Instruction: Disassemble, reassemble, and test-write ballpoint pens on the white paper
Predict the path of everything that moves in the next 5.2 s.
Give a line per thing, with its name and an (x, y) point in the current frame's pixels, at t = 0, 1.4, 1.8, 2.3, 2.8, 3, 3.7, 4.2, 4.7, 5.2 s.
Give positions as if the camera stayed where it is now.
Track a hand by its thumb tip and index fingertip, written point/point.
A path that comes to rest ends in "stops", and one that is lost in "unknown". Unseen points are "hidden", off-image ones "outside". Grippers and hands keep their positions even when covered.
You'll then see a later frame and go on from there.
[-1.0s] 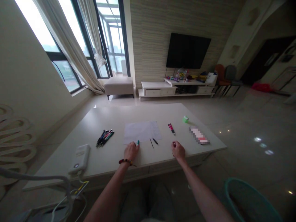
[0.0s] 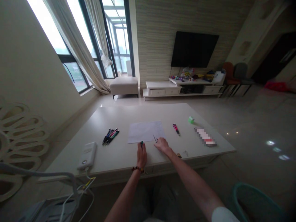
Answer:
black pen grip section: (159, 141) (159, 141) (159, 141) (159, 138) (162, 136) (162, 136) (162, 136) (161, 136) (153, 137) (153, 137)
thin pen refill: (155, 139) (146, 142) (143, 142) (146, 142) (148, 142) (149, 142) (148, 144) (148, 141) stops
left hand: (144, 144)/(144, 144) (146, 146)/(147, 145) (144, 145)/(144, 148) (146, 145)/(146, 147) (147, 146)/(149, 148) (148, 147)/(149, 149) (148, 146)/(149, 144) (147, 146)/(147, 143) (147, 146)/(149, 145) (147, 146)/(149, 145)
right hand: (156, 143)/(156, 143) (149, 139)/(148, 139) (159, 143)/(160, 143) (159, 141)/(158, 141) (154, 139)/(154, 139) (153, 138)/(153, 138) (149, 142)/(149, 143) (162, 136)/(161, 136) (154, 136)/(153, 135) (154, 136)/(153, 135)

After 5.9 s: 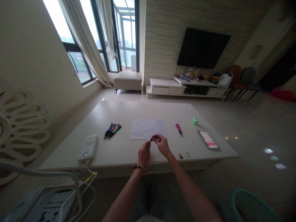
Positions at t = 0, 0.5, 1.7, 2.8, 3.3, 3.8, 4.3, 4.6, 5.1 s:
green ballpoint pen (barrel): (149, 144) (150, 145) (153, 149) (157, 151) (158, 151) (162, 151) (183, 141) (180, 141) (170, 131)
black pen grip section: (153, 139) (154, 142) (158, 149) (162, 151) (155, 139) (164, 141) (176, 147) (174, 145) (165, 135)
white sheet of paper: (148, 129) (148, 129) (148, 129) (148, 129) (148, 129) (148, 129) (149, 129) (150, 139) (149, 140)
left hand: (150, 144)/(151, 142) (151, 146)/(151, 144) (154, 152)/(154, 149) (157, 154)/(158, 152) (157, 143)/(159, 145) (163, 144)/(167, 147) (151, 145)/(150, 139) (145, 151)/(148, 146) (145, 152)/(148, 147)
right hand: (153, 138)/(152, 137) (153, 142)/(153, 143) (159, 146)/(161, 153) (161, 151)/(163, 156) (159, 159)/(158, 157) (162, 165)/(158, 158) (191, 133)/(186, 137) (187, 132)/(184, 136) (176, 123)/(175, 125)

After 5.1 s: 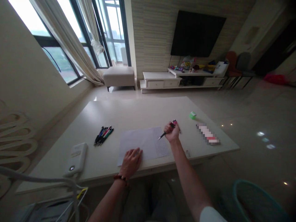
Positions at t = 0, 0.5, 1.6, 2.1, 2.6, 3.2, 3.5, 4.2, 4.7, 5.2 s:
green ballpoint pen (barrel): (167, 131) (162, 128) (162, 131) (164, 131) (171, 124) (174, 129) stops
teal ballpoint pen (barrel): hidden hidden hidden hidden hidden hidden (109, 133) (132, 137) (151, 151) (151, 154)
left hand: (141, 157)/(144, 151) (140, 157)/(143, 151) (140, 157)/(144, 151) (140, 157)/(144, 151) (140, 156)/(143, 151) (142, 153)/(145, 146) (116, 136)/(116, 134) (132, 137)/(132, 138) (147, 154)/(149, 151) (149, 152)/(148, 161)
right hand: (173, 122)/(171, 124) (165, 118)/(161, 119) (156, 133)/(155, 136) (157, 131)/(156, 131) (170, 128)/(170, 121) (182, 138)/(182, 135) (182, 140)/(182, 138) (161, 144)/(159, 152) (158, 146)/(158, 154) (154, 147)/(156, 157)

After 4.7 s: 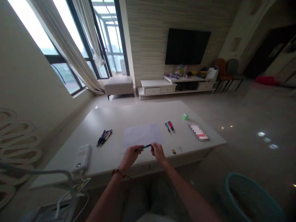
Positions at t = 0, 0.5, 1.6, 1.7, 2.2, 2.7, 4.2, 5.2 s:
teal ballpoint pen (barrel): (146, 147) (146, 149) (142, 147) (141, 147) (142, 147) (142, 150) (150, 160) (144, 156)
dark blue pen grip section: hidden hidden (147, 146) (145, 145) (147, 137) (159, 136) (159, 141) (159, 141)
thin pen refill: hidden hidden hidden hidden (144, 143) (143, 142) (151, 150) (149, 141)
left hand: (143, 149)/(145, 147) (145, 148)/(144, 156) (141, 148)/(143, 150) (141, 148)/(142, 150) (143, 146)/(146, 146) (145, 146)/(146, 149) (151, 154)/(153, 156) (146, 147)/(146, 150)
right hand: (152, 142)/(152, 149) (149, 142)/(151, 151) (146, 144)/(147, 145) (146, 145)/(147, 144) (147, 139)/(146, 133) (158, 137)/(157, 132) (153, 157)/(147, 152) (157, 160)/(153, 155)

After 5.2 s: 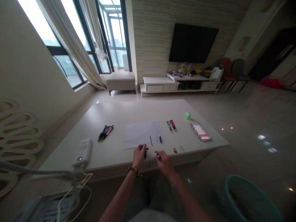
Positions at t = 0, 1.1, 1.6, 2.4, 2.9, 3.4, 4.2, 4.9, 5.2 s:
teal ballpoint pen (barrel): (145, 154) (144, 144) (144, 144) (147, 141) (148, 142) (147, 145) (144, 149) (147, 148) (147, 148)
thin pen refill: (151, 140) (151, 140) (150, 135) (153, 133) (152, 138) (150, 140) (147, 143) (149, 143) (150, 142)
left hand: (147, 144)/(147, 147) (133, 147)/(135, 141) (134, 146)/(134, 143) (147, 143)/(147, 142) (149, 145)/(149, 143) unknown
right hand: (158, 158)/(154, 153) (151, 144)/(150, 139) (149, 142)/(149, 135) (155, 132)/(155, 131) (151, 137)/(151, 137) (161, 140)/(161, 138) (155, 136)/(155, 137) (151, 139)/(151, 138) (153, 139)/(152, 138)

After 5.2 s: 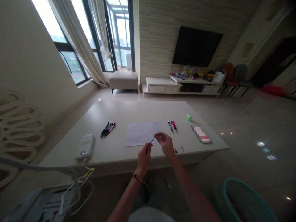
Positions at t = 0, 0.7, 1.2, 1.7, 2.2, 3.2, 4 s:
dark blue pen grip section: hidden (160, 138) (157, 136) (155, 139) (155, 144) (156, 145) (153, 143)
right hand: (156, 137)/(155, 136) (160, 140)/(163, 141) (157, 138)/(156, 139) (155, 140)/(155, 141) (153, 147)/(154, 147) (154, 144)/(153, 144) (154, 143)/(153, 141)

